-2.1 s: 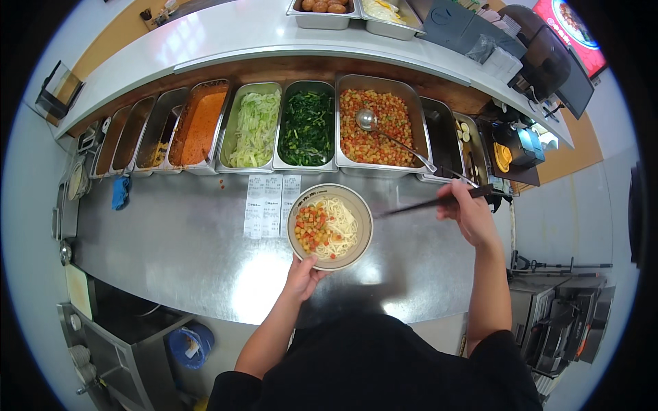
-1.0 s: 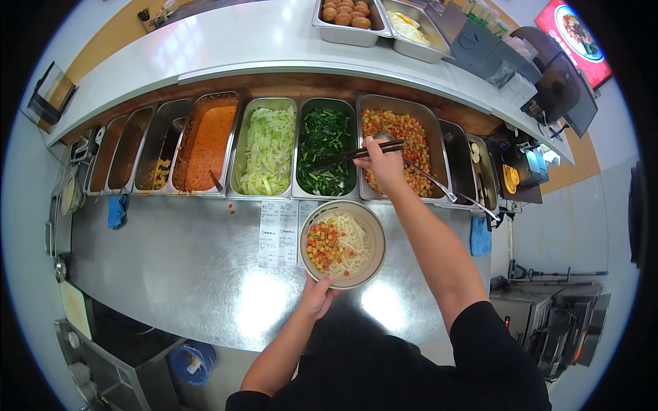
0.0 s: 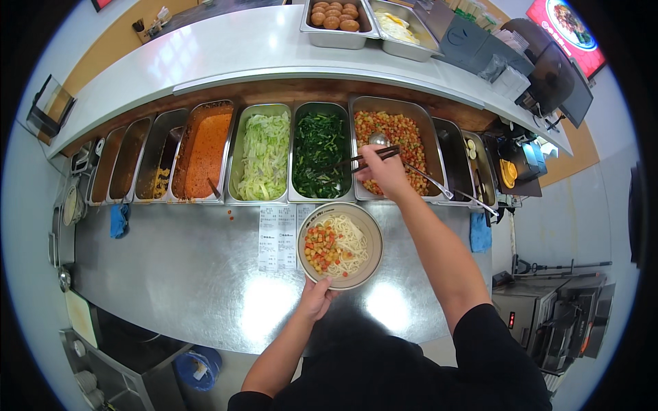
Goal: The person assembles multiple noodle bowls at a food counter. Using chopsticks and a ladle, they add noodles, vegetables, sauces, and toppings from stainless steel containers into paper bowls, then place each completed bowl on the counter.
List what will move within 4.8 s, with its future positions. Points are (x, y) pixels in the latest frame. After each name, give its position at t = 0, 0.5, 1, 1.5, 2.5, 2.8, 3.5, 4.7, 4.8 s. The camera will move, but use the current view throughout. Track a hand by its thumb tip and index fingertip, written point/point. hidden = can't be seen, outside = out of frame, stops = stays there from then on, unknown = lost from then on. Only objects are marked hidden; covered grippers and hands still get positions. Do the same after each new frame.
paper bowl of noodles: (338, 246) (338, 246) (319, 239) (320, 237) (336, 247) (338, 246) (340, 244) (408, 260) (415, 256)
pair of long dark chopsticks: (360, 158) (347, 169) (358, 177) (353, 178) (343, 179) (359, 181) (397, 234) (507, 215) (499, 212)
right hand: (362, 150)/(358, 157) (352, 153)/(349, 161) (357, 163)/(356, 174) (325, 165)/(320, 175) (350, 163)/(346, 172) (376, 168)/(365, 174) (416, 223)/(406, 226) (473, 205)/(475, 204) (466, 205)/(468, 204)

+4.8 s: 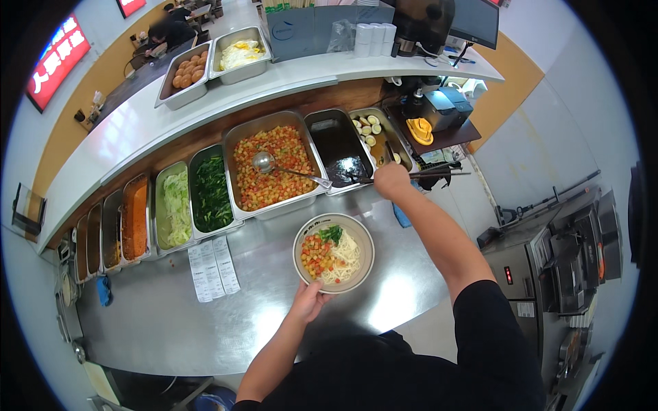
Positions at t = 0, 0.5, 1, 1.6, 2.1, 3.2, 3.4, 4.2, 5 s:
paper bowl of noodles: (333, 253) (347, 231) (346, 227) (342, 232) (276, 300) (182, 299) (188, 299) (187, 288) (188, 289)
pair of long dark chopsticks: (422, 175) (419, 203) (437, 217) (443, 232) (395, 219) (191, 198) (188, 183) (199, 204) (200, 214)
small steel sauce ladle: (364, 179) (376, 160) (389, 167) (397, 186) (356, 181) (377, 177) stops
left hand: (321, 280)/(318, 265) (339, 258)/(336, 245) (338, 252)/(335, 241) (334, 260)/(333, 248) (270, 330)/(273, 316) (177, 322)/(184, 312) (180, 322)/(188, 313) (179, 312)/(188, 303) (180, 313)/(187, 302)
right hand: (379, 182)/(383, 180) (391, 175)/(392, 177) (411, 190)/(416, 195) (421, 204)/(426, 208) (377, 186)/(377, 188) (182, 197)/(183, 191) (181, 186)/(182, 181) (199, 194)/(201, 197) (205, 195)/(206, 204)

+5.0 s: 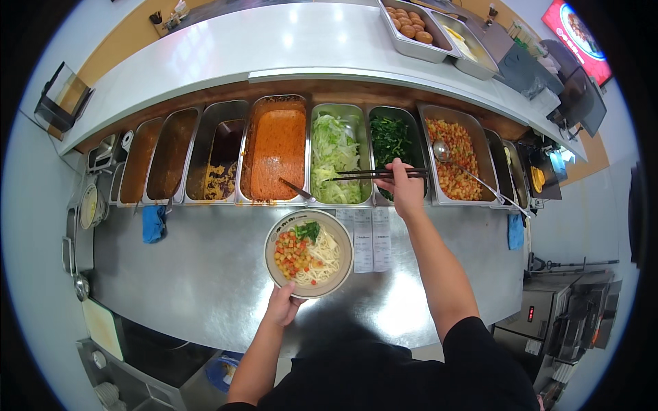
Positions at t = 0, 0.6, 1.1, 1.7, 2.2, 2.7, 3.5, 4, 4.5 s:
paper bowl of noodles: (308, 254) (308, 252) (309, 251) (309, 249) (308, 248) (306, 247) (301, 259) (289, 272) (292, 269)
pair of long dark chopsticks: (376, 175) (393, 181) (401, 178) (408, 212) (375, 263) (381, 210) (405, 224) (365, 258) (345, 247)
left hand: (293, 282)/(296, 268) (291, 278)/(300, 269) (288, 275)/(301, 267) (284, 275)/(301, 263) (286, 273)/(300, 261) (287, 270)/(300, 261) (295, 291)/(288, 273) (288, 302)/(284, 286) (273, 302)/(273, 288)
right hand: (398, 159)/(388, 167) (418, 168)/(407, 175) (429, 168)/(417, 174) (463, 198)/(446, 206) (389, 246)/(383, 252) (400, 200)/(394, 203) (432, 225)/(418, 221) (351, 263)/(354, 256) (339, 257)/(350, 253)

